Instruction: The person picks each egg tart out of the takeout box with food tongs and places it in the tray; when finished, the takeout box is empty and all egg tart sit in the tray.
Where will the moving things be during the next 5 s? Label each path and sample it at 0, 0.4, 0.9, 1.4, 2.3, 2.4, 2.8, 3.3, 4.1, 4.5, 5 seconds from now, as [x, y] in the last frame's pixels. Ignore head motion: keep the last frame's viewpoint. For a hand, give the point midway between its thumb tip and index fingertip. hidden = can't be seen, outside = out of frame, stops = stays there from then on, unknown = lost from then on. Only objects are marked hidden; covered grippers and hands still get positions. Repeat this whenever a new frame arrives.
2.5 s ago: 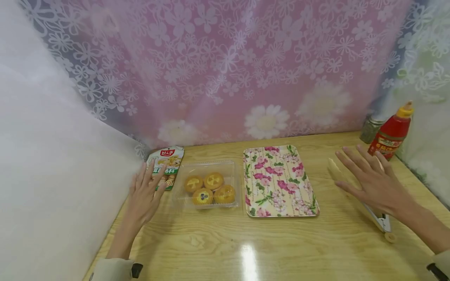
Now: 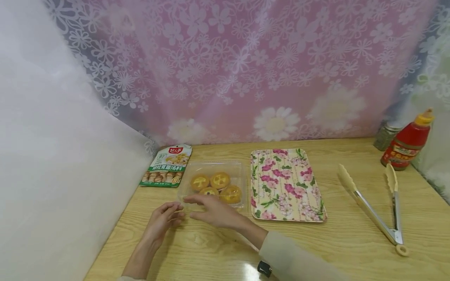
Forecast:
right hand: [191, 206] [180, 211] [180, 207] [180, 208] [179, 206] [179, 206] [188, 201] [207, 191] [239, 155] [242, 146] [245, 145]

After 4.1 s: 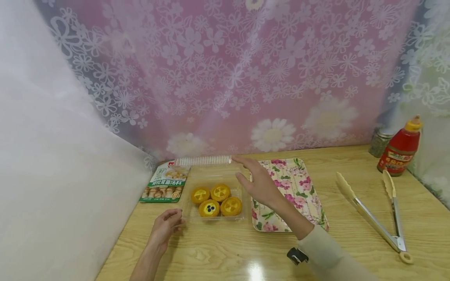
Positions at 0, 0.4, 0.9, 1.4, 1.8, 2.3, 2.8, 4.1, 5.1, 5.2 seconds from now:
left hand: [187, 210] [188, 211] [187, 211] [187, 210] [187, 211] [187, 211] [188, 211] [181, 196] [189, 192] [190, 192]
right hand: [238, 166] [241, 157] [243, 156] [245, 161] [246, 163] [244, 168] [245, 169] [326, 180] [386, 194] [388, 197]

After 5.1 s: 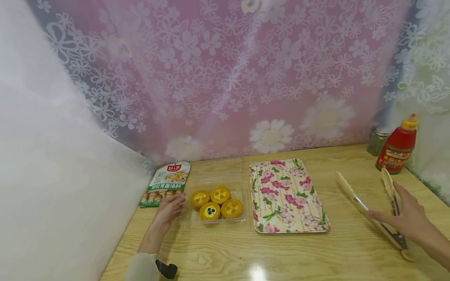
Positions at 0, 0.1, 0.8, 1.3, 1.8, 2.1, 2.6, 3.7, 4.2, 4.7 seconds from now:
metal food tongs with cream tips: [382, 209] [382, 209] [381, 210] [380, 206] [358, 201] [345, 199] [318, 196] [257, 195] [247, 196] [244, 195]
right hand: [386, 192] [387, 195] [386, 200] [382, 198] [358, 195] [345, 192] [314, 191] [257, 195] [244, 198] [244, 202]

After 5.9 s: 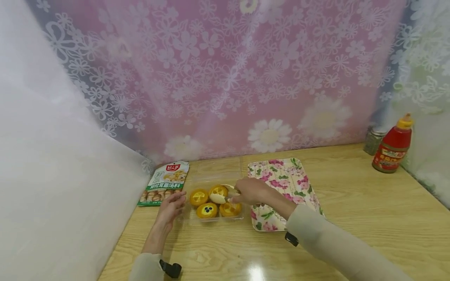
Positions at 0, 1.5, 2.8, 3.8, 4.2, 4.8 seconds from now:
metal food tongs with cream tips: [241, 194] [269, 175] [292, 180] [292, 180] [292, 178] [288, 170]
egg tart with yellow fruit pieces: [219, 193] [240, 165] [269, 171] stops
right hand: [240, 202] [267, 171] [289, 179] [293, 185] [291, 182] [286, 166]

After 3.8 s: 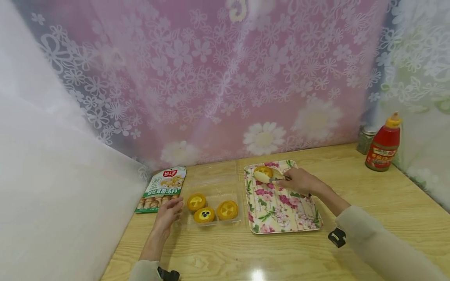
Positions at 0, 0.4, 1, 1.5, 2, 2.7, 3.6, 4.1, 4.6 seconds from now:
metal food tongs with cream tips: [286, 181] [287, 179] [282, 172] [263, 180] [255, 188] [253, 197] [247, 197] [247, 195] [242, 196]
right hand: [288, 185] [286, 183] [280, 167] [262, 176] [252, 186] [247, 198] [245, 201] stops

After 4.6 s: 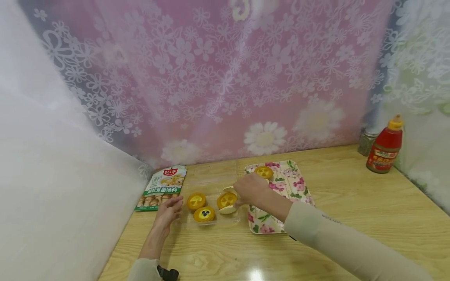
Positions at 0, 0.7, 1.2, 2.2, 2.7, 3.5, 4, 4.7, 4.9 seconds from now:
metal food tongs with cream tips: [243, 196] [245, 197] [247, 197] [276, 177] [299, 172] [312, 178] [310, 178] [308, 177] [309, 173]
egg tart with yellow fruit pieces: [227, 202] [225, 199] [225, 195] [252, 166] [274, 163] [289, 170] stops
right hand: [246, 203] [245, 204] [243, 197] [272, 173] [294, 170] [307, 176] [304, 178] [305, 177] [305, 169]

